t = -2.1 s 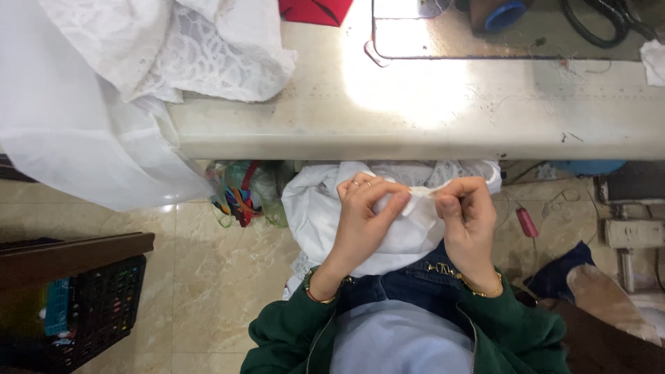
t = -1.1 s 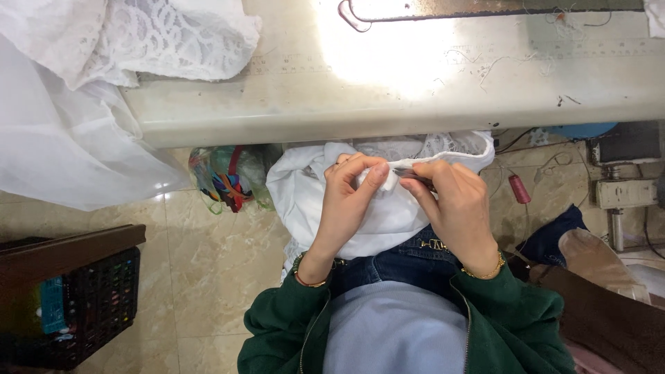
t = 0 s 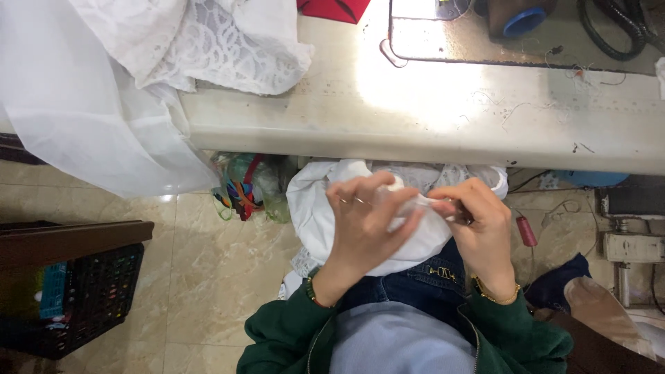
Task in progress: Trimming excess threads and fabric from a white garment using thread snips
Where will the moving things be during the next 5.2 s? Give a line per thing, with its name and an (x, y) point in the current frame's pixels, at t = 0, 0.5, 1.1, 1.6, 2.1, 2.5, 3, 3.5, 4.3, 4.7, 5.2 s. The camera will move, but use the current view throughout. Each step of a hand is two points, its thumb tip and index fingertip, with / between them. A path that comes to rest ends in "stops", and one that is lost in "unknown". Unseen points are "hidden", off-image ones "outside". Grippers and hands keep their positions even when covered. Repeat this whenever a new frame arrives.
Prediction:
metal thread snips: (460, 213) (459, 213) (498, 199) (454, 208) (439, 211) (428, 205) (427, 206) (441, 210) (481, 198) (457, 219) (477, 219)
left hand: (417, 206)/(415, 194) (415, 201)/(415, 201) (409, 193)/(412, 191) (413, 194)/(413, 186) (413, 198)/(413, 186) (411, 196)/(412, 184) (410, 197)/(411, 185) (413, 201)/(416, 186) (420, 201)/(420, 200) (433, 210)/(447, 196) (427, 208)/(439, 195)
right hand: (431, 199)/(429, 197) (428, 201)/(428, 197) (488, 195)/(476, 164) (446, 209)/(428, 186) (435, 211)/(430, 175) (423, 211)/(417, 177) (421, 209)/(411, 178) (417, 201)/(419, 181) (468, 174)/(471, 185) (430, 209)/(442, 216) (453, 204)/(461, 212)

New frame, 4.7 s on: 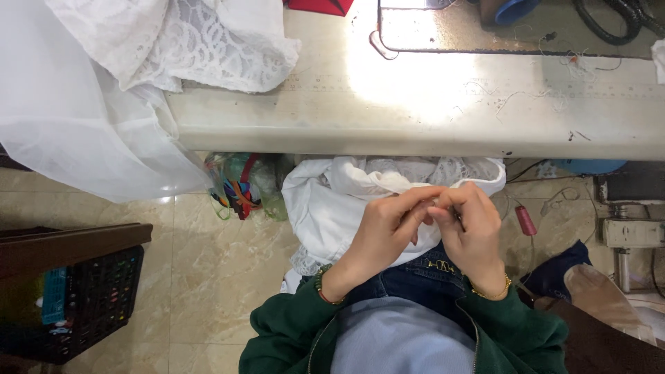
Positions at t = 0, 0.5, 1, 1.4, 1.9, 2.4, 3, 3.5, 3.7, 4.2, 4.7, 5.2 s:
metal thread snips: (455, 214) (475, 214) (475, 210) (463, 214) (432, 202) (461, 195) (468, 206) (501, 196) (486, 192) (427, 205) (420, 206) (429, 200)
left hand: (430, 206)/(444, 191) (424, 203)/(435, 190) (422, 195)/(426, 193) (414, 187)/(416, 186) (411, 183)/(415, 187) (416, 188)/(413, 185) (411, 192)/(414, 193) (400, 182)/(401, 181) (403, 186)/(406, 179) (403, 185)/(409, 178) (404, 184)/(396, 180) (404, 185)/(395, 190)
right hand: (428, 204)/(439, 211) (450, 198)/(459, 207) (463, 214)/(467, 186) (443, 212)/(446, 201) (423, 206)/(431, 205) (422, 204)/(440, 170) (439, 196)/(459, 208) (471, 177)/(489, 165) (480, 191)/(475, 163) (423, 209)/(419, 186) (416, 211)/(414, 179) (403, 187)/(404, 185)

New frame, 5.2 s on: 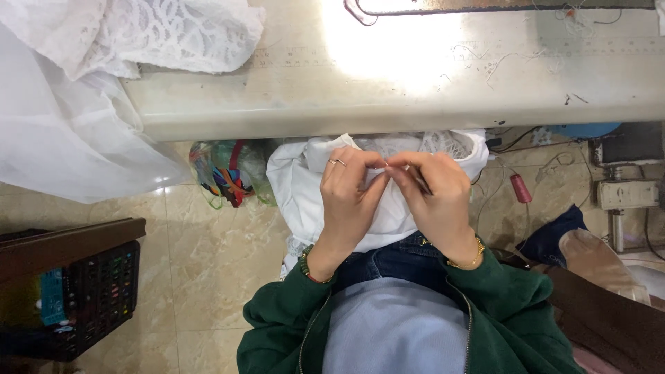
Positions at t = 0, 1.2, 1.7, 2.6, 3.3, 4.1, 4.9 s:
metal thread snips: (418, 178) (409, 178) (417, 177) (442, 186) (446, 186) stops
left hand: (391, 164)/(381, 169) (392, 168)/(384, 169) (393, 167)/(384, 169) (403, 177)/(401, 170) (407, 184)/(406, 176) (399, 177)/(402, 174) (396, 178)/(401, 173)
right hand: (390, 166)/(391, 163) (397, 188)/(418, 176) (402, 181)/(420, 172) (413, 180)/(422, 179) (414, 173)/(424, 177) (413, 174)/(416, 178) (418, 168)/(423, 174)

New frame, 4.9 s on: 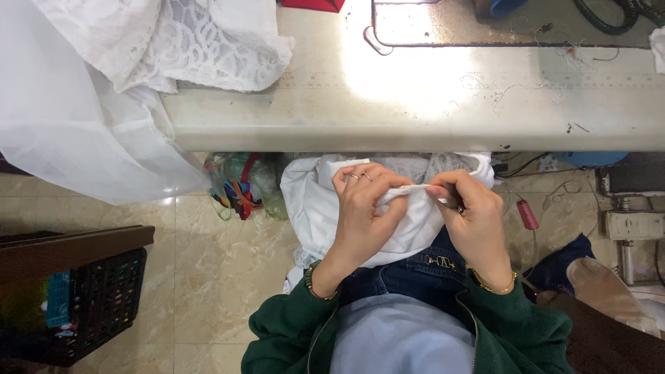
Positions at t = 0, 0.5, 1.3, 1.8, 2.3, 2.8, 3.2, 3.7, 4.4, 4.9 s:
metal thread snips: (454, 201) (454, 202) (439, 210) (428, 204) (425, 202) (426, 201) (432, 195) (449, 205) (447, 197) (445, 197)
left hand: (406, 194)/(411, 189) (412, 191)/(410, 186) (398, 190)/(398, 181) (399, 184)/(401, 174) (404, 185)/(407, 178) (402, 184)/(405, 177) (402, 185)/(405, 177) (412, 197)/(412, 187) (419, 199)/(419, 191) (418, 202)/(415, 194)
right hand: (427, 185)/(431, 191) (424, 197)/(440, 174) (434, 207)/(418, 175) (424, 211)/(414, 172) (421, 206)/(411, 176) (421, 202)/(411, 175) (429, 199)/(419, 174) (417, 190)/(420, 188) (430, 188)/(428, 194) (428, 189)/(426, 197)

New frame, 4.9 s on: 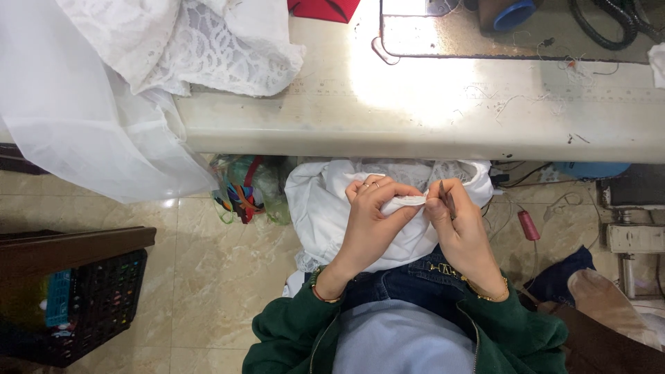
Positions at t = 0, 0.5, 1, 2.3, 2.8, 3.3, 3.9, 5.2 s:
metal thread snips: (448, 203) (449, 206) (424, 205) (420, 203) stops
left hand: (421, 207)/(418, 199) (407, 198)/(407, 185) (403, 186)/(409, 178) (407, 188)/(411, 182) (405, 185)/(414, 181) (404, 186)/(414, 180) (407, 188)/(414, 180) (402, 187)/(408, 182)
right hand: (431, 194)/(429, 203) (433, 199)/(430, 207) (418, 204)/(414, 220) (418, 202)/(415, 216) (417, 199)/(414, 214) (419, 199)/(414, 212) stops

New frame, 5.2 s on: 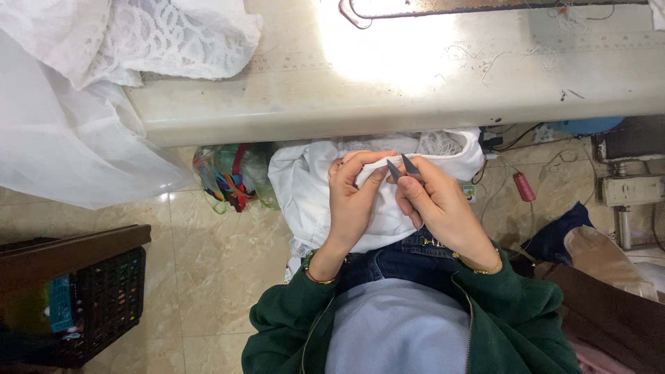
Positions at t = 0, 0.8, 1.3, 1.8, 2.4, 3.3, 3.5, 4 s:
metal thread snips: (406, 175) (407, 180) (417, 176) (442, 169) (414, 175) (437, 190) (431, 193) (433, 187)
left hand: (386, 164)/(392, 158) (387, 162)/(389, 156) (387, 165)/(393, 158) (393, 168)/(391, 159) (394, 168)/(392, 160) (412, 180)/(409, 171) (406, 182)/(405, 178) (390, 174)/(390, 170)
right hand: (404, 176)/(396, 187) (405, 170)/(394, 179) (412, 172)/(406, 174) (452, 173)/(422, 158) (397, 178)/(412, 179) (407, 172)/(410, 171) (404, 171)/(409, 174) (403, 172)/(400, 165)

